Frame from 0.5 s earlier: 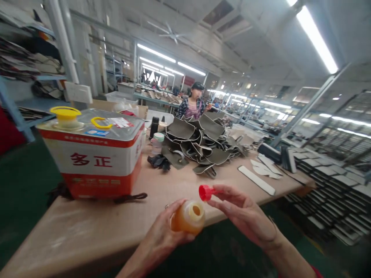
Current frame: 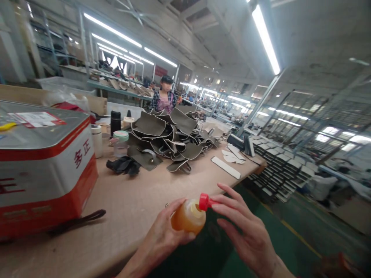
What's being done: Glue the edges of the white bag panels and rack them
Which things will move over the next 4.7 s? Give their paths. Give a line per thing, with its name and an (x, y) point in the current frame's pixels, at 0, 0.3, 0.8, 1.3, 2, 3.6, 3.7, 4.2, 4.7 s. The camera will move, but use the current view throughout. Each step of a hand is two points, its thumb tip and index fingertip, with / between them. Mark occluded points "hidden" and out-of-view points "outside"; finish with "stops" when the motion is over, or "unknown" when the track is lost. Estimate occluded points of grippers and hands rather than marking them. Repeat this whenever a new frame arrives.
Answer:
squeeze bottle of amber glue: (188, 218) (192, 210) (197, 211) (227, 210) hidden (286, 171) (285, 168) (282, 163) (288, 159)
red nozzle cap: (205, 202) (208, 187) (210, 194) (244, 204) (293, 202) (292, 166) (292, 162) (288, 158) (293, 154)
left hand: (198, 235)/(194, 202) (198, 227)/(200, 201) (198, 225)/(204, 202) (232, 224)/(233, 204) unknown
right hand: (222, 219)/(213, 209) (229, 205)/(212, 196) (228, 200)/(213, 195) (257, 206)/(245, 206) (307, 211)/(300, 182) (296, 162)/(297, 158) (295, 161)/(296, 156) (288, 157)/(290, 152) (293, 155)/(291, 148)

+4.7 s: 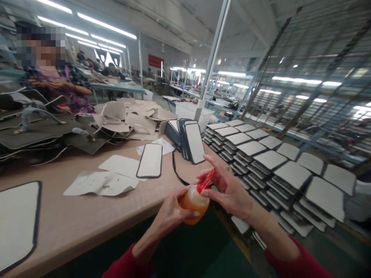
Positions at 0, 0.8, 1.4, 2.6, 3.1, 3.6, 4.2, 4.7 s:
squeeze bottle of amber glue: (194, 204) (182, 147) (192, 139) (187, 139) (185, 135) (183, 138) (184, 142) (191, 138)
red nozzle cap: (203, 185) (186, 135) (195, 128) (189, 125) (186, 123) (184, 126) (185, 130) (191, 125)
left hand: (201, 215)/(201, 191) (186, 148)/(182, 142) (196, 141)/(191, 135) (192, 140)/(186, 133) (189, 135)/(187, 130) (187, 137)/(184, 133) (187, 143)/(181, 137) (190, 138)/(187, 135)
right hand: (201, 192)/(204, 157) (186, 138)/(195, 118) (194, 127)/(195, 118) (190, 125)/(186, 127) (188, 122)/(181, 123) (186, 128)/(179, 126) (186, 131)/(182, 130) (192, 125)/(188, 126)

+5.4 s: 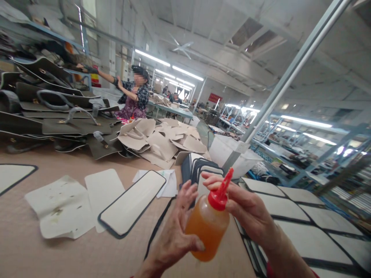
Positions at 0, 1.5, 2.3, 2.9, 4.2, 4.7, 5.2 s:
squeeze bottle of amber glue: (208, 227) (176, 199) (173, 206) (180, 216) (187, 207) (192, 207) (179, 212)
red nozzle cap: (219, 197) (188, 182) (183, 185) (188, 187) (192, 182) (207, 184) (191, 188)
left hand: (202, 249)/(195, 186) (179, 204)/(172, 181) (181, 216)/(170, 186) (183, 219)/(172, 190) (186, 219)/(175, 187) (175, 196)/(193, 199) (165, 197)/(186, 205)
right hand: (223, 201)/(204, 188) (186, 185)/(182, 179) (177, 188)/(175, 183) (186, 189)/(182, 190) (192, 199)/(186, 184) (202, 207)/(199, 176) (210, 199)/(207, 169)

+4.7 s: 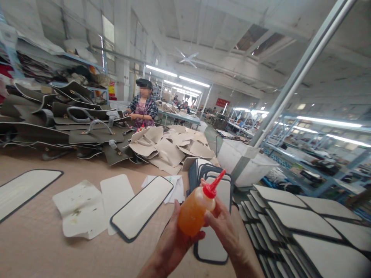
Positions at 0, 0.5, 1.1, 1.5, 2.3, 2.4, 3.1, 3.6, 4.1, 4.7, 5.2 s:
squeeze bottle of amber glue: (195, 212) (184, 217) (178, 220) (176, 213) (177, 221) (177, 222) (177, 221) (170, 223) (179, 231) (177, 242) (175, 246)
red nozzle cap: (210, 190) (195, 194) (190, 202) (188, 196) (186, 197) (185, 199) (181, 200) (172, 202) (179, 220) (177, 233) (173, 240)
left hand: (179, 201)/(197, 205) (170, 202)/(190, 211) (166, 204)/(183, 207) (162, 200)/(174, 200) (180, 233)/(192, 194) (190, 237)/(194, 197) (191, 221)/(188, 202) (178, 216)/(174, 204) (185, 232)/(172, 209) (183, 248)/(176, 226) (179, 255)/(169, 227)
right hand: (204, 212)/(203, 181) (211, 204)/(208, 174) (188, 207)/(183, 198) (185, 198)/(183, 192) (186, 199)/(178, 197) (185, 203)/(177, 199) (182, 203)/(181, 189) (178, 236)/(191, 199) (177, 238)/(184, 216) (174, 250)/(180, 230) (174, 255)/(180, 234)

